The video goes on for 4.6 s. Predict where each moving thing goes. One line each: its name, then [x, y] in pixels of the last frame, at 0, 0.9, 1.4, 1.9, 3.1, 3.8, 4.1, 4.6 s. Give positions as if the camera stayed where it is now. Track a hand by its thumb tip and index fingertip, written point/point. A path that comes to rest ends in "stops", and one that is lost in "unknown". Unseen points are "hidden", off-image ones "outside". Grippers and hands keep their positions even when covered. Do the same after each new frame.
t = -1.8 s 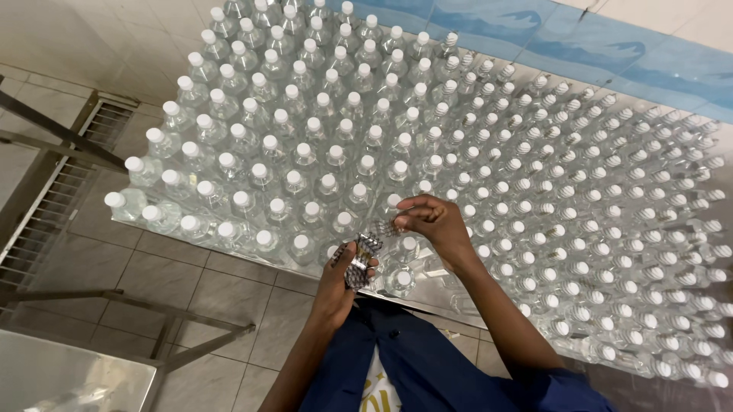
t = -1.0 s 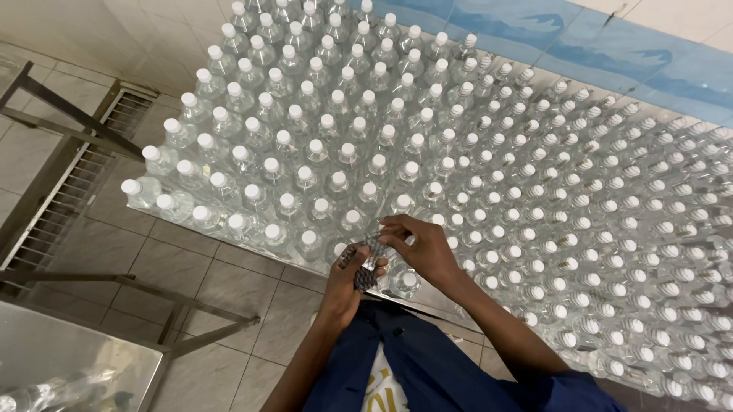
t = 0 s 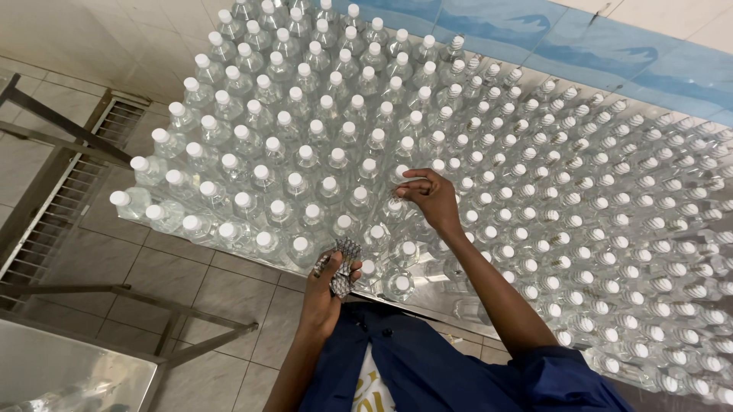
clear plastic cap seal: [399, 183] [392, 185] [395, 199] stops
clear plastic cap seal: hidden hidden hidden hidden [364, 238] [378, 224] [390, 218] [414, 160]
left hand: [338, 256]/[340, 259] [326, 261]/[328, 263] [327, 261]/[328, 261] [327, 259]/[330, 259] [348, 249]/[354, 252] [344, 249]/[351, 251] stops
right hand: [397, 194]/[404, 175] [390, 189]/[392, 175] [397, 198]/[388, 193] [398, 215]/[388, 190] [368, 246]/[367, 225] [385, 225]/[380, 212] [400, 219]/[388, 207] [410, 168]/[414, 154]

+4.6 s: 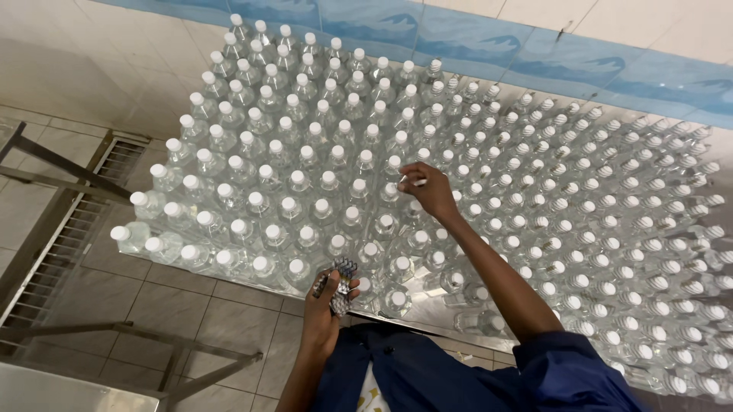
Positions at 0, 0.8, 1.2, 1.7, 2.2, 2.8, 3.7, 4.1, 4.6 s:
bundle of patterned plastic cap seals: [341, 287] [331, 291] [327, 291] [325, 292] [324, 292] [331, 292] [324, 294] stops
clear plastic cap seal: hidden hidden hidden hidden hidden [333, 254] [392, 149] [394, 157] [395, 162]
left hand: [335, 272]/[342, 270] [323, 277]/[330, 274] [319, 277]/[326, 276] [318, 278]/[325, 277] [317, 278]/[322, 274] [326, 274]/[331, 271] [316, 278]/[322, 275] stops
right hand: [398, 186]/[401, 173] [394, 175]/[384, 167] [396, 182]/[383, 174] [393, 197]/[381, 182] [371, 203]/[363, 185] [338, 262]/[335, 250] [392, 148]/[387, 141] [394, 159]/[391, 151] [397, 161]/[395, 163]

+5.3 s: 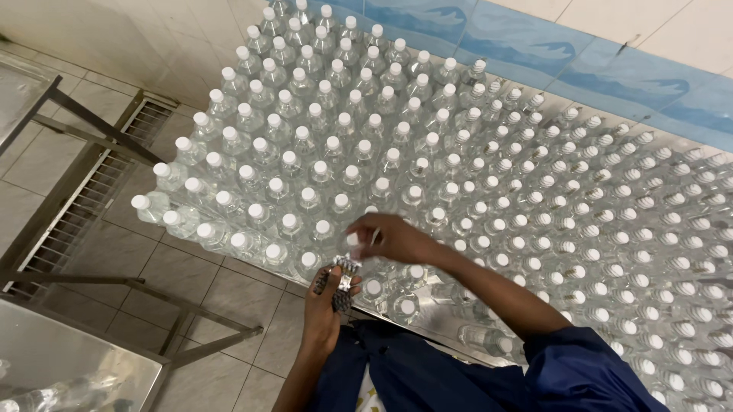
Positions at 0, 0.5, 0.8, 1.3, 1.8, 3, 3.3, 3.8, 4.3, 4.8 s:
bundle of patterned plastic cap seals: [342, 285] [347, 282] [344, 281] [325, 292] [333, 291] [327, 297] [326, 296] [323, 295] [325, 295] [344, 279]
clear plastic cap seal: hidden [360, 245] [368, 235] [439, 111] [435, 134] [432, 137] stops
left hand: [338, 269]/[342, 268] [344, 265]/[348, 265] [341, 265]/[346, 263] [318, 280]/[323, 275] [327, 275]/[333, 273] [320, 281]/[328, 277] [320, 280]/[326, 277] [316, 280]/[324, 277] [319, 278]/[327, 276] [340, 264]/[343, 262]
right hand: [354, 255]/[347, 235] [360, 252]/[359, 240] [370, 242]/[366, 227] [440, 110]/[436, 107] [435, 133]/[435, 131] [439, 135]/[434, 135] [441, 134]/[436, 136] [433, 140]/[433, 134] [432, 153]/[425, 135] [360, 250]/[348, 231]

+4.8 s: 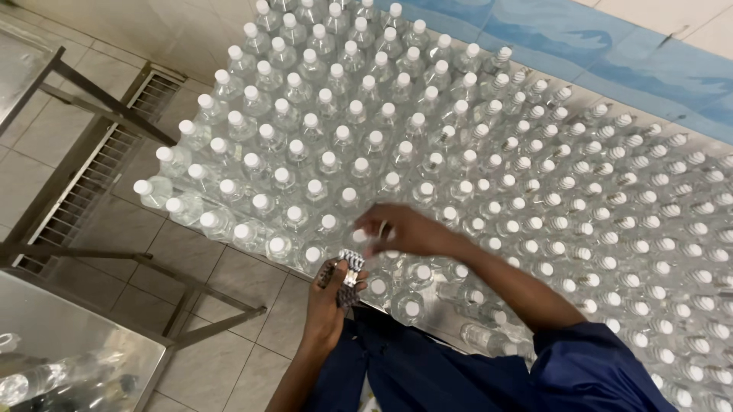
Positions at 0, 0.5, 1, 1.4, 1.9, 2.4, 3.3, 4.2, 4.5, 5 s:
bundle of patterned plastic cap seals: [348, 278] [358, 292] [355, 299] [349, 318] [337, 317] [353, 317] [364, 298] [345, 299] [345, 300] [342, 308]
clear plastic cap seal: hidden hidden hidden hidden hidden hidden [379, 270] [461, 96] [460, 103] [462, 105]
left hand: [344, 264]/[349, 261] [354, 265]/[366, 262] [340, 271]/[376, 276] [344, 278]/[368, 284] [342, 286]/[358, 287] [354, 285]/[375, 283] [368, 270]/[393, 266] [342, 276]/[361, 263] [342, 278]/[361, 265] [338, 284]/[357, 270]
right hand: [367, 250]/[355, 229] [366, 269]/[358, 248] [366, 286]/[352, 269] [362, 315]/[357, 307] [346, 336]/[320, 339] [360, 308]/[356, 281] [386, 272]/[377, 261] [465, 89]/[461, 86] [459, 104]/[461, 101] [460, 104]/[459, 105]

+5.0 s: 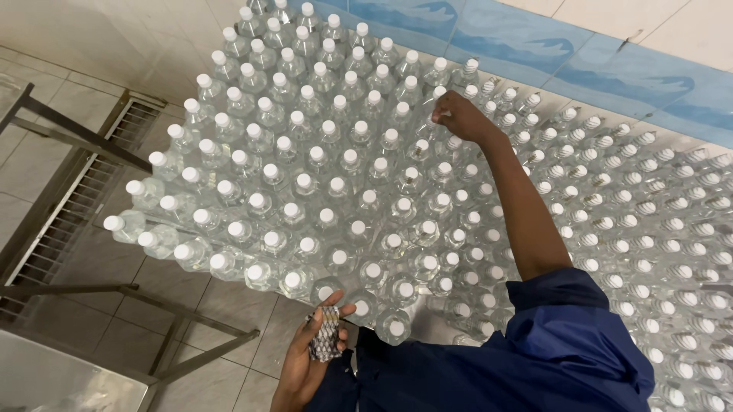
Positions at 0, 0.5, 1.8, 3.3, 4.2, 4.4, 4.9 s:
bundle of patterned plastic cap seals: [325, 334] [327, 333] [354, 338] [319, 324] [309, 324] [310, 323] [321, 306]
clear plastic cap seal: hidden hidden [364, 290] [443, 86] stops
left hand: [320, 311]/[339, 293] [320, 310]/[340, 292] [355, 308]/[379, 290] [309, 302]/[328, 283] [299, 301]/[319, 284] [300, 301]/[319, 284] [312, 282]/[327, 252]
right hand: [433, 117]/[432, 118] [434, 129]/[428, 113] [370, 291]/[363, 276] [446, 83]/[446, 85] [440, 90]/[445, 79] [438, 98]/[434, 86] [371, 198]/[363, 195]

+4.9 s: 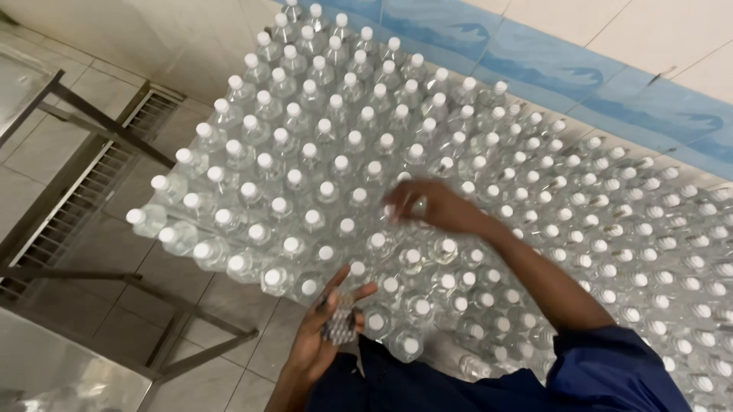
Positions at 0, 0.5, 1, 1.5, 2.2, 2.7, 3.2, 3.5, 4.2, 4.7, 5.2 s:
bundle of patterned plastic cap seals: [340, 323] [357, 340] [360, 332] [351, 314] [319, 328] [319, 330] [349, 315] [344, 374] outside [270, 409] [271, 407]
clear plastic cap seal: hidden [369, 295] [377, 289] [443, 135] [466, 83] [468, 87] [473, 99] stops
clear plastic cap seal: hidden hidden hidden hidden hidden hidden hidden hidden [351, 345] [333, 297] [338, 307]
left hand: [335, 298]/[349, 267] [358, 313]/[379, 287] [364, 303]/[390, 288] [351, 286]/[371, 271] [312, 307]/[332, 292] [312, 308]/[332, 293] [347, 291]/[362, 258] [344, 341]/[368, 331] [307, 390]/[339, 360] [267, 385]/[298, 353] [268, 383]/[299, 353]
right hand: [397, 216]/[389, 212] [366, 320]/[356, 290] [377, 300]/[370, 281] [457, 129]/[456, 135] [470, 73]/[470, 70] [471, 81]/[474, 77] [380, 275]/[368, 258] [351, 352]/[339, 329] [358, 352]/[357, 341] [334, 298]/[329, 285] [344, 315]/[343, 313]

